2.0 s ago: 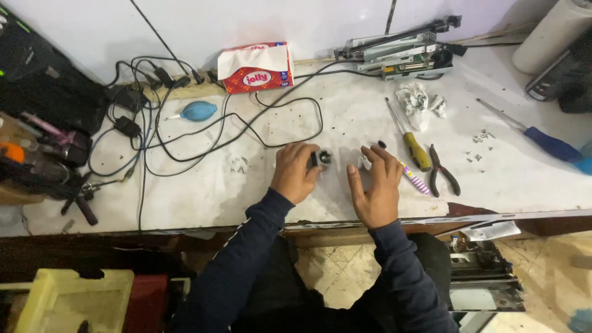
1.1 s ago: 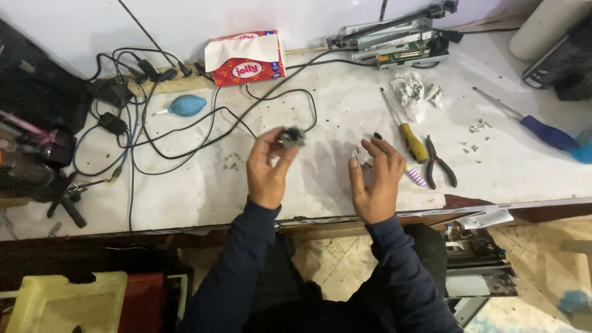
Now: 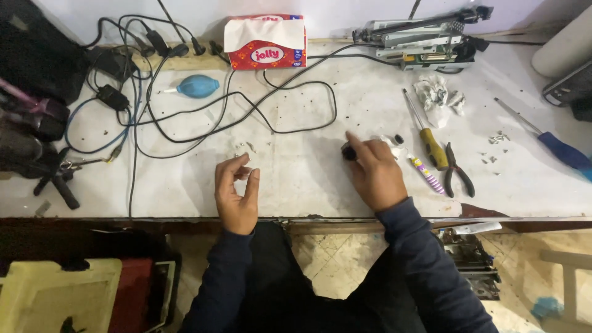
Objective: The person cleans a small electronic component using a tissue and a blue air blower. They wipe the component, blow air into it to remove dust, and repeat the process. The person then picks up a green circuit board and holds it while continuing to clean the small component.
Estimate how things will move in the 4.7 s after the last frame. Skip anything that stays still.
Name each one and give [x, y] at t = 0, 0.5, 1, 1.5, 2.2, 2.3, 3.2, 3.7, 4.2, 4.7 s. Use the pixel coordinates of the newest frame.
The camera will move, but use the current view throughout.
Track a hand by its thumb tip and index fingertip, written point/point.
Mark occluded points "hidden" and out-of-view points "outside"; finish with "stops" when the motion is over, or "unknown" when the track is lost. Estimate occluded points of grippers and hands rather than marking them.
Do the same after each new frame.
small electronic component: [350, 152] [359, 147] [363, 145] [362, 142] [359, 151] [361, 145] [362, 151] [345, 157] [332, 153] [309, 146]
left hand: [255, 170]/[247, 157] [261, 171]/[255, 160] [263, 171]/[259, 162] [262, 166]/[255, 159] [269, 171]/[264, 162] [269, 171]/[265, 163] [268, 174]/[263, 165] [349, 181]/[332, 140] [330, 146]/[332, 144] [314, 142]/[304, 136]
right hand: [353, 163]/[349, 135] [361, 158]/[359, 131] [363, 155]/[368, 128] [360, 153]/[370, 136] [357, 161]/[364, 137] [362, 156]/[369, 133] [359, 159]/[368, 141] [339, 170]/[351, 147] [351, 173]/[360, 149] [400, 147]/[420, 130]

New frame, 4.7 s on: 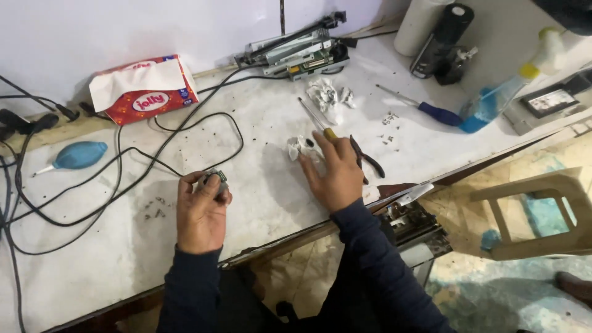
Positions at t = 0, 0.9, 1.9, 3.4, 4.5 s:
small electronic component: [213, 183] [228, 176] [78, 241] [152, 276] [208, 268]
small crumpled used tissue: [298, 148] [264, 169] hidden [269, 262] [255, 252]
left hand: [216, 178]/[205, 174] [237, 188]/[223, 160] [94, 248]/[73, 217] [184, 291]/[130, 269] [213, 278]/[182, 281]
right hand: [302, 155]/[314, 134] [260, 177]/[262, 172] [279, 152]/[278, 148] [274, 265]/[272, 266] [218, 275]/[223, 261]

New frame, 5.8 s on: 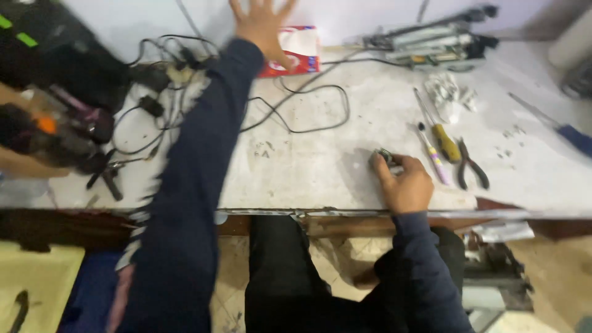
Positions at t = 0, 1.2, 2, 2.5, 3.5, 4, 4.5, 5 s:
clean white tissue: [298, 41] [304, 146] [359, 182] [370, 179] [390, 204] [423, 193] [425, 188] [420, 179]
left hand: [292, 72]/outside [296, 141]/[300, 121] [359, 173]/[352, 156] [369, 187]/[367, 175] [391, 175]/[368, 145] [383, 165]/[379, 142] [384, 163]/[373, 139] [384, 163]/[373, 140]
right hand: [377, 158]/[392, 159] [430, 175]/[445, 163] [363, 178]/[361, 177] [362, 185]/[365, 174] [405, 196]/[387, 191] [429, 194]/[429, 188] [426, 185]/[428, 182] [418, 176]/[422, 173]

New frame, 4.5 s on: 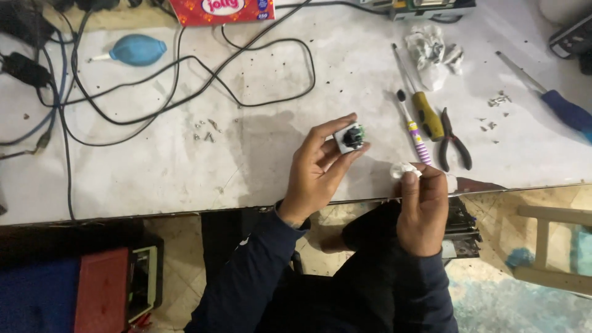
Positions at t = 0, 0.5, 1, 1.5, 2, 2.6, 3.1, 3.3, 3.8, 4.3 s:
small electronic component: [350, 138] [355, 139] [353, 140] [351, 139] [350, 142] [348, 143] [354, 142] [354, 144] [355, 145] [342, 152]
clean white tissue: [404, 171] [400, 162] [407, 144] [414, 150] [373, 145] [406, 154] [395, 156] [382, 151] [383, 161] [391, 150]
left hand: [362, 153]/[349, 122] [363, 153]/[349, 123] [362, 153]/[349, 126] [362, 153]/[349, 126] [362, 154]/[354, 132] [364, 159]/[348, 132] [367, 154]/[358, 131] [363, 153]/[362, 133] [363, 151]/[373, 137] [350, 160]/[338, 138]
right hand: [409, 172]/[410, 167] [402, 165]/[406, 159] [414, 151]/[412, 147] [422, 156]/[422, 144] [369, 149]/[376, 147] [415, 153]/[401, 146] [392, 153]/[388, 148] [379, 147]/[381, 145] [375, 151]/[379, 151] [394, 149]/[394, 139]

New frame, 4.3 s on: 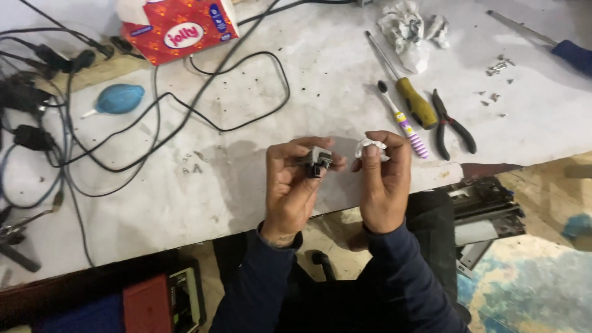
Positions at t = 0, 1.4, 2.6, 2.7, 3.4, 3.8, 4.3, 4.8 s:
small electronic component: [318, 161] [310, 177] [319, 160] [320, 161] [318, 160] [291, 150] [102, 217] [58, 246]
clean white tissue: [372, 149] [367, 151] [370, 152] [370, 151] [368, 152] [346, 161] [320, 173] [320, 173]
left hand: [320, 172]/[303, 151] [317, 186]/[292, 165] [327, 176]/[308, 146] [328, 177]/[310, 148] [279, 179]/[301, 151] [288, 164]/[254, 124] [99, 237]/[90, 190] [43, 264]/[49, 211]
right hand: [374, 148]/[374, 136] [363, 152]/[361, 143] [361, 150]/[362, 147] [361, 149]/[361, 145] [360, 150]/[358, 142] [325, 158]/[326, 136] [126, 116]/[111, 86] [130, 110]/[129, 79]

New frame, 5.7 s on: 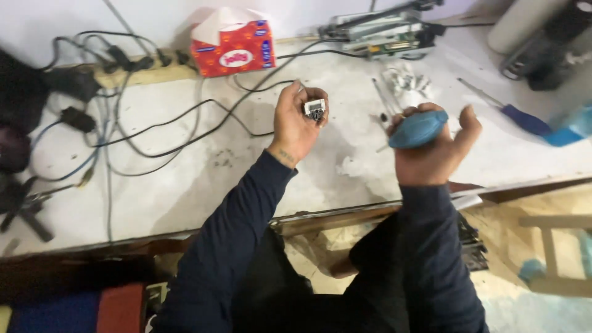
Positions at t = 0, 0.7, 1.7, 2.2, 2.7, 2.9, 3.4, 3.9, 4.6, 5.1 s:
small electronic component: [314, 109] [319, 99] stops
blue air blower: [418, 130] [338, 87] [345, 93] [346, 95] [343, 96] [343, 103] [342, 100] [339, 96] [347, 101] [344, 101]
left hand: [300, 81]/[324, 95] [302, 68]/[324, 92] stops
right hand: [468, 111]/[426, 114] [367, 48]/[333, 78] [383, 58]/[344, 78] [384, 61]/[346, 81] [387, 61]/[345, 80] [374, 69]/[351, 93] [374, 65]/[345, 91] [381, 56]/[339, 87] [394, 62]/[350, 90] [392, 63]/[349, 91]

